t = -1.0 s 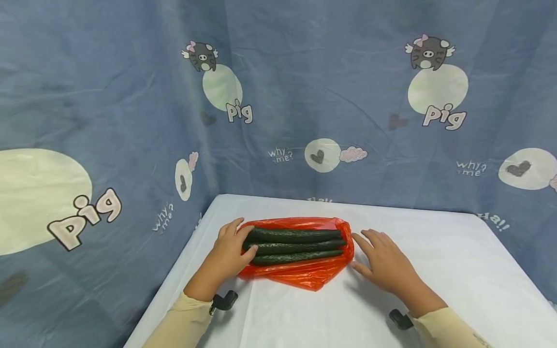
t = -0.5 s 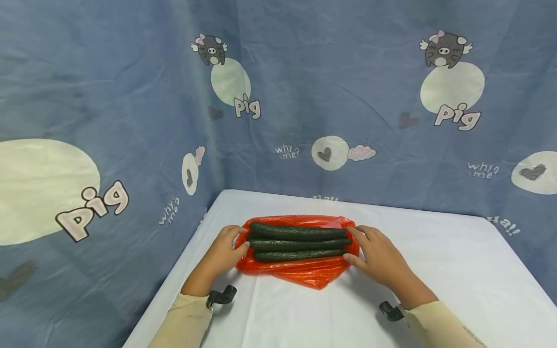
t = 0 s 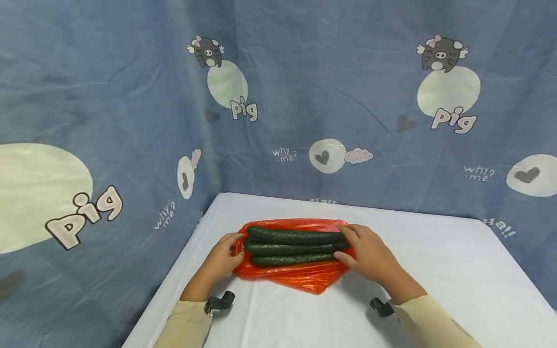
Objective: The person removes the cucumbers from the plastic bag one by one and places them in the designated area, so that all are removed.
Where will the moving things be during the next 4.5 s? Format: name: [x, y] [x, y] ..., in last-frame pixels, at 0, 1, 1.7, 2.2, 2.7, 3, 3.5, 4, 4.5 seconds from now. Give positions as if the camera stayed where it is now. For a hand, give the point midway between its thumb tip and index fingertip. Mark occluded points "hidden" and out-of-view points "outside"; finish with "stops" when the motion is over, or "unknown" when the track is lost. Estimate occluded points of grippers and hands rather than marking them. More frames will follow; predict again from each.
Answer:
dark green cucumber: [296, 237] [296, 237] [296, 237] [295, 237] [296, 237] [296, 237] [306, 237] [324, 238] [344, 243]
right hand: [327, 239] [289, 231] [277, 237] [279, 241] [280, 242] [281, 242] [292, 241] [310, 241] [328, 243]

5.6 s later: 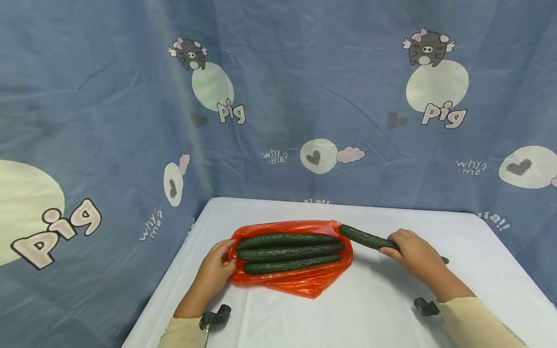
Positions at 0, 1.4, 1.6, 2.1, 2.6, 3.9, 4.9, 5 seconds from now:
dark green cucumber: [393, 246] [410, 258] stops
right hand: [375, 248] [390, 258] [390, 257] [385, 254] [364, 247] [305, 245] [275, 250] [272, 252]

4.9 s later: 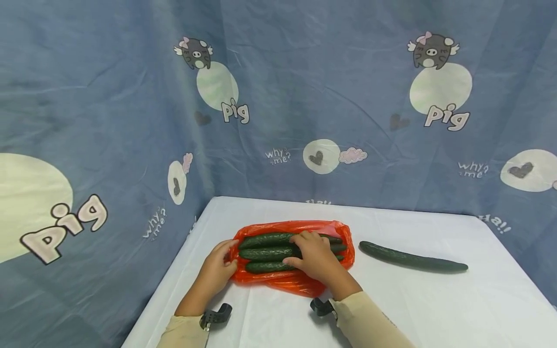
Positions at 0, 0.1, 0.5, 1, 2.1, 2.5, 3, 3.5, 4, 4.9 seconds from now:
dark green cucumber: [292, 253] [292, 253] [292, 253] [291, 254] [294, 252] [299, 253] [307, 251] [331, 251] [347, 254] [385, 257]
right hand: [278, 250] [274, 252] [272, 256] [271, 256] [274, 254] [281, 255] [293, 254] [312, 252] [326, 254] [360, 256]

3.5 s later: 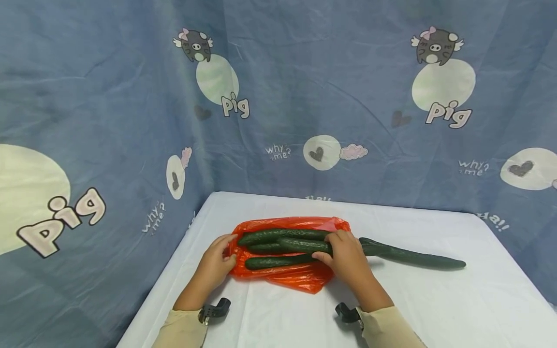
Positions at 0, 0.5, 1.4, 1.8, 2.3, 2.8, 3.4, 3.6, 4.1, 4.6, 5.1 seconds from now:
dark green cucumber: [331, 247] [347, 251] [385, 254] [397, 259] [411, 263] [423, 266] [422, 267] stops
right hand: [311, 248] [325, 251] [359, 253] [371, 256] [385, 259] [395, 263] [393, 265] [392, 266] [385, 261] [367, 257] [347, 254]

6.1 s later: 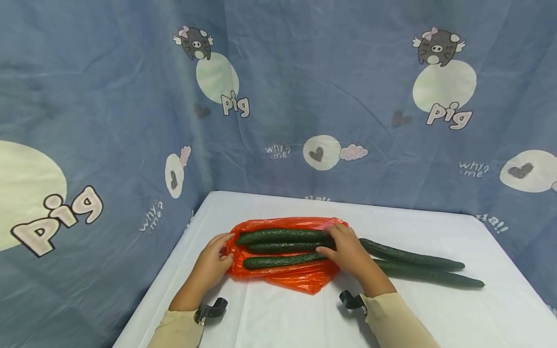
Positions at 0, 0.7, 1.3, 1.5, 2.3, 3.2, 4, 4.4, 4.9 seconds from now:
thick dark green cucumber: [287, 236] [287, 236] [287, 236] [287, 236] [288, 237] [290, 241] [298, 244] [303, 246] [324, 254]
right hand: [310, 240] [291, 235] [272, 236] [269, 236] [266, 237] [270, 238] [279, 244] [289, 247] [305, 252]

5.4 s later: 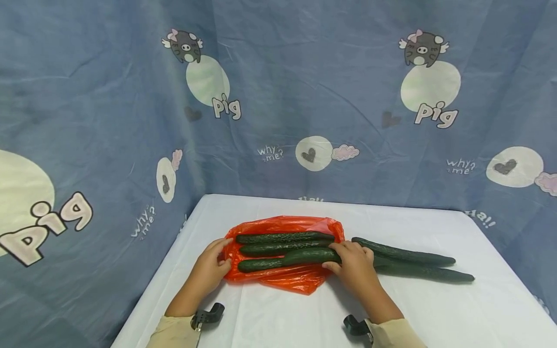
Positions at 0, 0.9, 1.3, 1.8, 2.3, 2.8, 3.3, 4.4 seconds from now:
thick dark green cucumber: [337, 255] [369, 260] [385, 267] [407, 276] [415, 283] stops
right hand: [317, 255] [348, 259] [363, 265] [381, 271] [390, 277] [392, 279] [393, 278] [374, 264]

